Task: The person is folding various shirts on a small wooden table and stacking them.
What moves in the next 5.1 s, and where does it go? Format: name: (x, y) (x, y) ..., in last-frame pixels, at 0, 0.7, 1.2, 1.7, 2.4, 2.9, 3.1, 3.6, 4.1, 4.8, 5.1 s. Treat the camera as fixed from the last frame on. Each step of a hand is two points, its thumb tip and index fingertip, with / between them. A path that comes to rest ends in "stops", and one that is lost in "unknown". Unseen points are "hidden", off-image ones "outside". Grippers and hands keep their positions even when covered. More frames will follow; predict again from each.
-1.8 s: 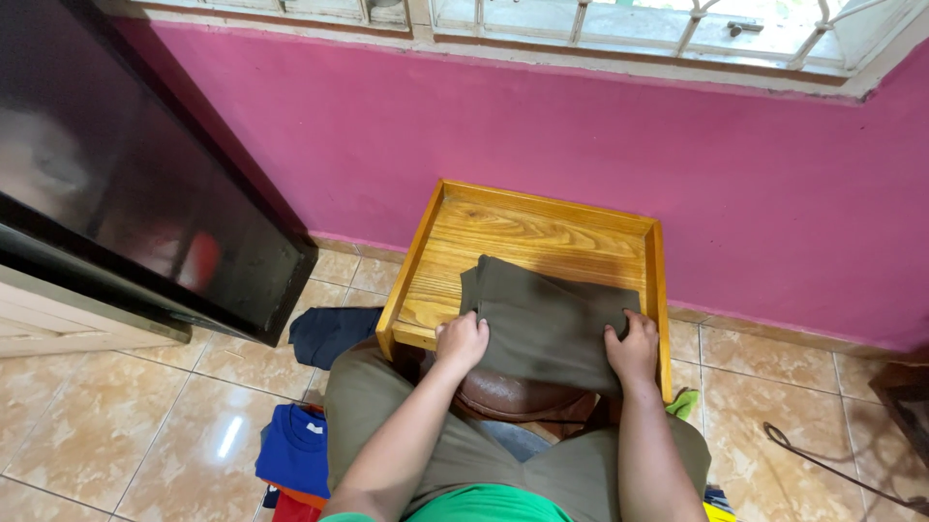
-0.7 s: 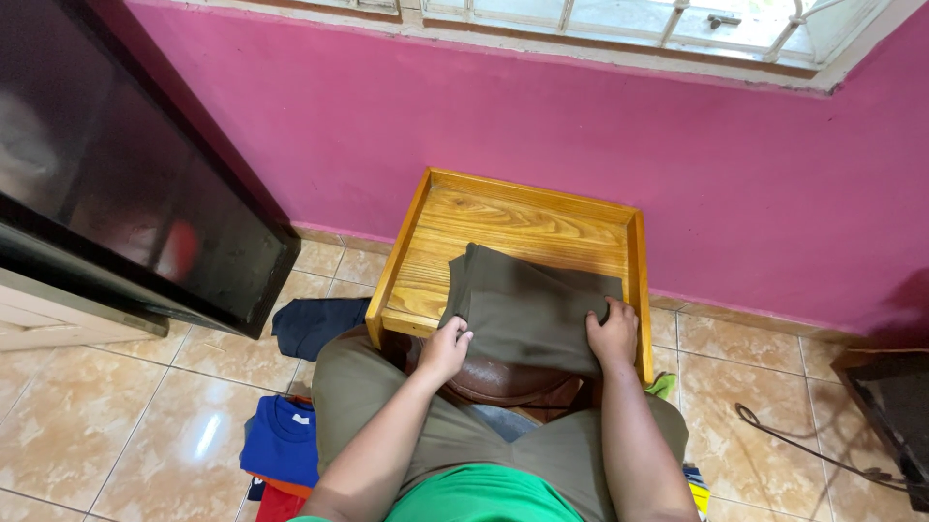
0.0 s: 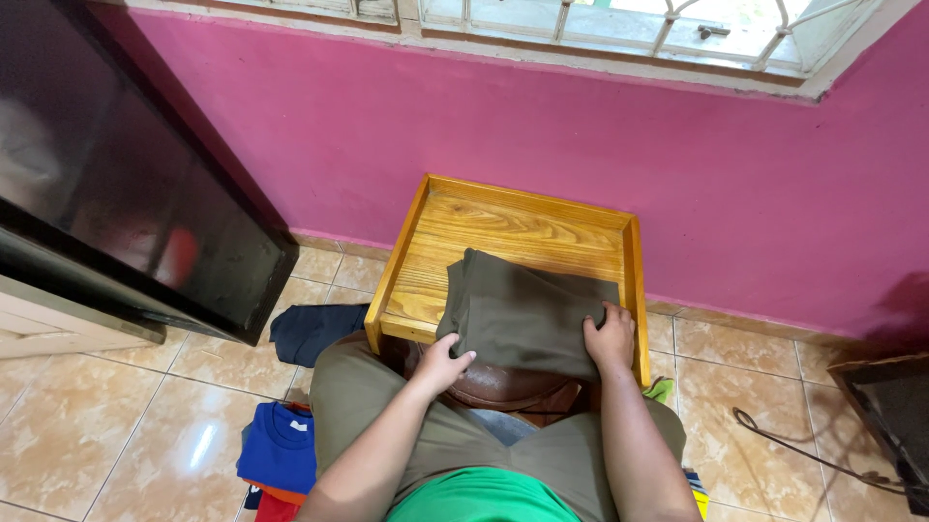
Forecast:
olive green polo shirt: (528, 315) (527, 318) (536, 313) (531, 312) (523, 321) (519, 341) (514, 337) (508, 340) (501, 349) (491, 238) (534, 226)
left hand: (475, 355)/(460, 337) (472, 344)/(469, 340) (491, 318)/(483, 289) (495, 329)/(489, 299) (478, 324)/(480, 296) (506, 335)/(509, 309) (517, 379)/(521, 337) (531, 413)/(552, 381) (531, 409)/(550, 403) (464, 188)/(480, 168) (478, 235)/(494, 215)
right hand: (587, 317)/(603, 304) (588, 320)/(604, 306) (591, 322)/(609, 306) (591, 328)/(605, 303) (576, 347)/(582, 326) (579, 379)/(588, 366) (580, 378)/(588, 366) (570, 379)/(579, 364) (589, 399)/(605, 344) (563, 227)/(565, 207) (597, 265)/(596, 251)

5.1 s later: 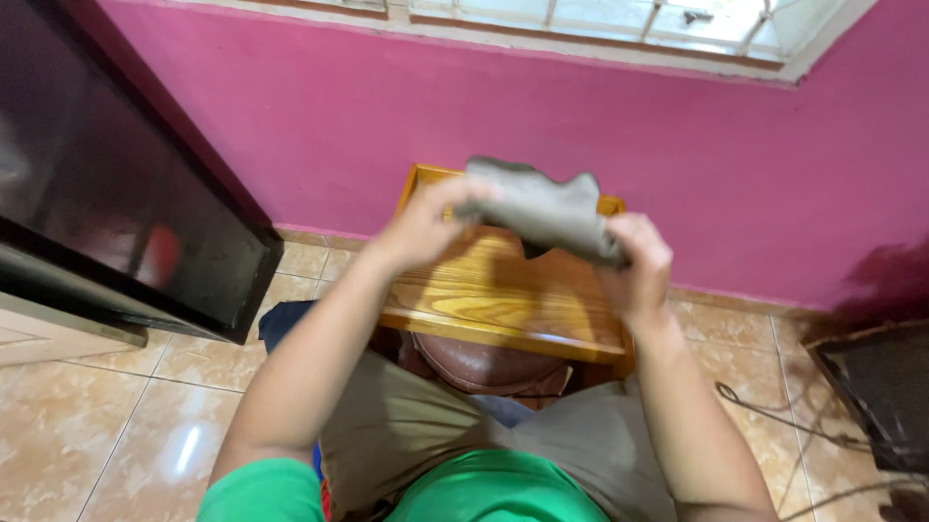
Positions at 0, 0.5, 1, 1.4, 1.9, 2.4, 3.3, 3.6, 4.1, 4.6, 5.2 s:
olive green polo shirt: (537, 209) (529, 326) (534, 299) (533, 295) (531, 294) (528, 292) (540, 289) (533, 290) (528, 296) stops
left hand: (483, 220)/(499, 199) (471, 379)/(492, 374) (490, 259)/(478, 257) (484, 278)/(482, 273) (492, 272)/(479, 262) (489, 262)/(476, 255) (533, 279)/(534, 257) (544, 309)/(542, 290) (540, 337)/(553, 316) (533, 349)/(548, 325) (527, 352)/(541, 329)
right hand: (598, 245)/(598, 232) (582, 409)/(569, 385) (585, 274)/(602, 282) (582, 285)/(579, 273) (576, 297)/(586, 293) (576, 298)/(580, 291) (583, 293)/(601, 288) (581, 290)/(600, 287) (578, 301)/(598, 290) (587, 309)/(587, 299) (576, 303)/(586, 293)

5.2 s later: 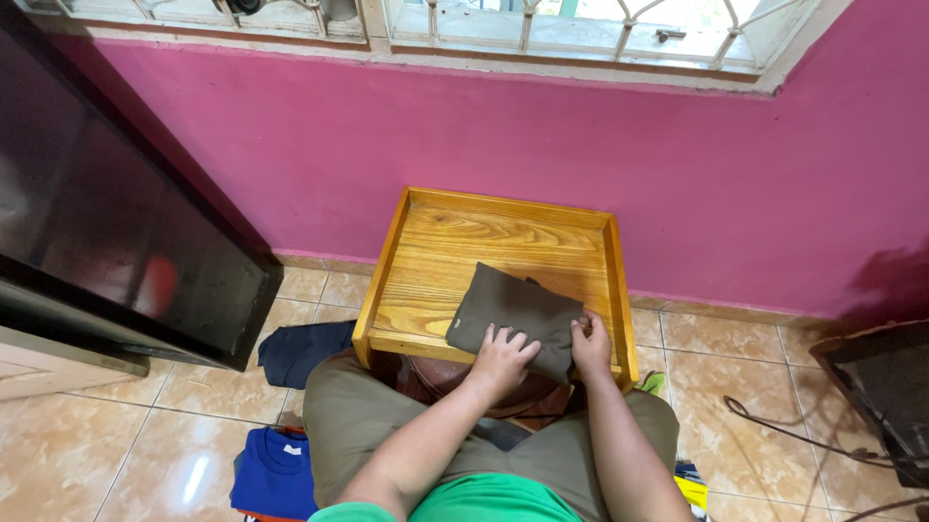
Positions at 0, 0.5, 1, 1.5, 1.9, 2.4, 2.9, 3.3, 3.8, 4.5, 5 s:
olive green polo shirt: (518, 319) (516, 315) (515, 315) (514, 314) (524, 267) (492, 328) (506, 330) stops
left hand: (524, 371)/(536, 347) (530, 369)/(539, 337) (529, 367)/(539, 337) (526, 363)/(538, 336) (509, 264)/(501, 259) (466, 325)/(469, 329) (460, 329)/(448, 327) (451, 334)/(448, 322) (447, 341)/(443, 323) (453, 328)/(446, 326) (455, 328)/(449, 324)
right hand: (572, 320)/(582, 309) (573, 315)/(571, 320) (570, 317)/(569, 323) (570, 316)/(572, 314) (586, 310)/(583, 307) (563, 317)/(534, 315) (547, 334)/(556, 314) (548, 333)/(560, 305) (557, 331)/(577, 305) (559, 327)/(572, 308) (562, 327)/(580, 310)

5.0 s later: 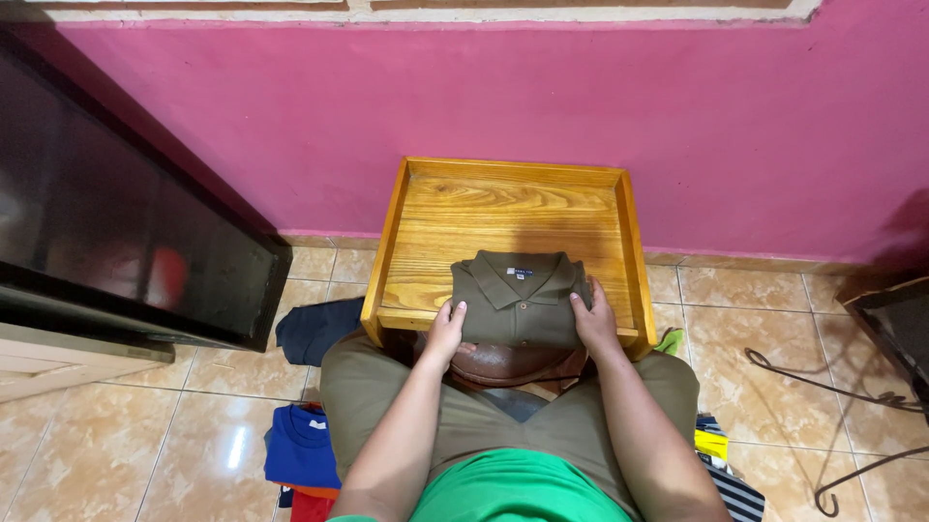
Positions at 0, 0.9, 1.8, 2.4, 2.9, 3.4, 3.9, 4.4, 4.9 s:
olive green polo shirt: (518, 300) (517, 301) (517, 300) (518, 300) (517, 300) (516, 299) (529, 289) (538, 286) (548, 269)
left hand: (463, 302)/(458, 297) (464, 303)/(464, 298) (464, 303)/(464, 297) (463, 303)/(463, 297) (464, 304)/(465, 297) (468, 306)/(460, 297) (492, 314)/(474, 315) (514, 322)/(492, 320) (532, 340)/(531, 336)
right hand: (574, 293)/(592, 274) (569, 295)/(583, 275) (566, 296)/(577, 282) (565, 296)/(575, 281) (565, 296)/(576, 281) (567, 295)/(586, 275) (604, 284)/(598, 278) (551, 293)/(570, 290) (563, 273)/(595, 271)

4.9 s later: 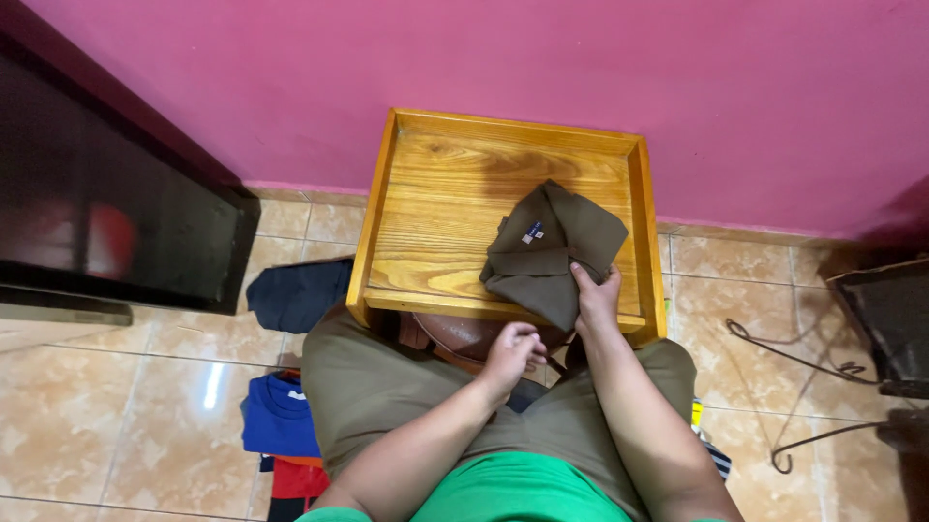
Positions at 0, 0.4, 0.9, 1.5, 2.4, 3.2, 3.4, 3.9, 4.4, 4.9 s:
olive green polo shirt: (555, 252) (548, 259) (517, 267) (485, 280) (122, 368) (261, 423) stops
left hand: (537, 334)/(534, 327) (550, 331)/(540, 322) (496, 304)/(486, 294) (479, 302)/(469, 293) (115, 377)/(100, 364) (243, 488)/(236, 505) (267, 507)/(269, 508) (294, 413)/(291, 394) (388, 442)/(402, 406) (384, 413)/(397, 382)
right hand: (573, 261)/(607, 258) (562, 266)/(567, 266) (561, 274)/(544, 280) (508, 314)/(517, 292) (510, 327)/(499, 319) (506, 344)/(499, 336) (503, 343)/(502, 334) (568, 437)/(563, 415) (628, 477)/(616, 438) (627, 474)/(623, 433)

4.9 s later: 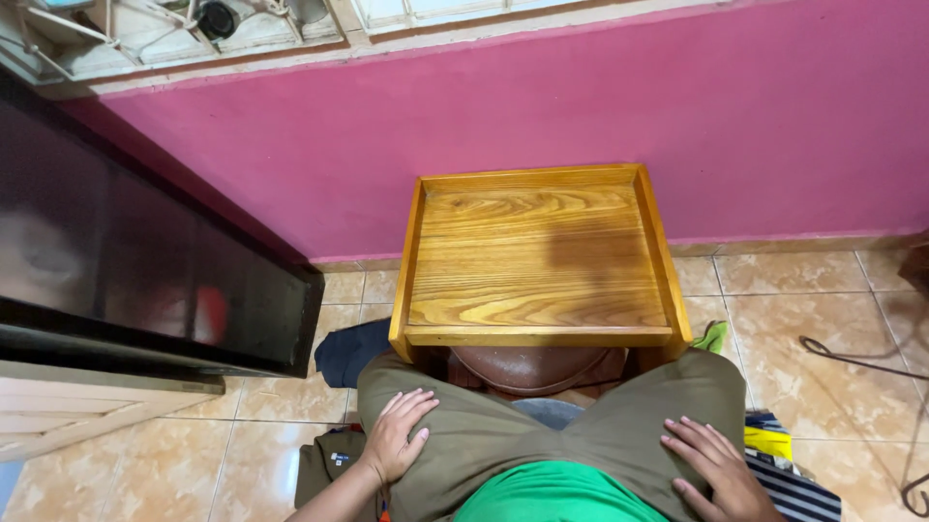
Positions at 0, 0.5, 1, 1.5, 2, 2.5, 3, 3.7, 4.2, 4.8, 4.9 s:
grey and black striped shirt: (791, 492) (791, 492) (791, 492) (791, 492) (791, 492) (791, 492) (791, 492) (791, 492) (790, 453) (799, 252) (756, 228)
left hand: (428, 430)/(438, 403) (430, 425)/(438, 402) (432, 425)/(440, 400) (413, 404)/(413, 384) (381, 462)/(379, 467) (379, 502)/(370, 488) (388, 498)/(381, 466) (370, 471)/(369, 463) (402, 477)/(394, 445) (398, 444)/(399, 422) (452, 403)/(456, 373)
right hand: (675, 483)/(663, 439) (701, 401)/(701, 379) (703, 363)/(725, 349) (704, 341)/(706, 350) (737, 417)/(734, 436) (766, 408)/(765, 413) (683, 282)/(685, 283) (647, 281)/(655, 277) (782, 316)/(790, 315) (827, 280)/(849, 266) (800, 266)/(819, 236)

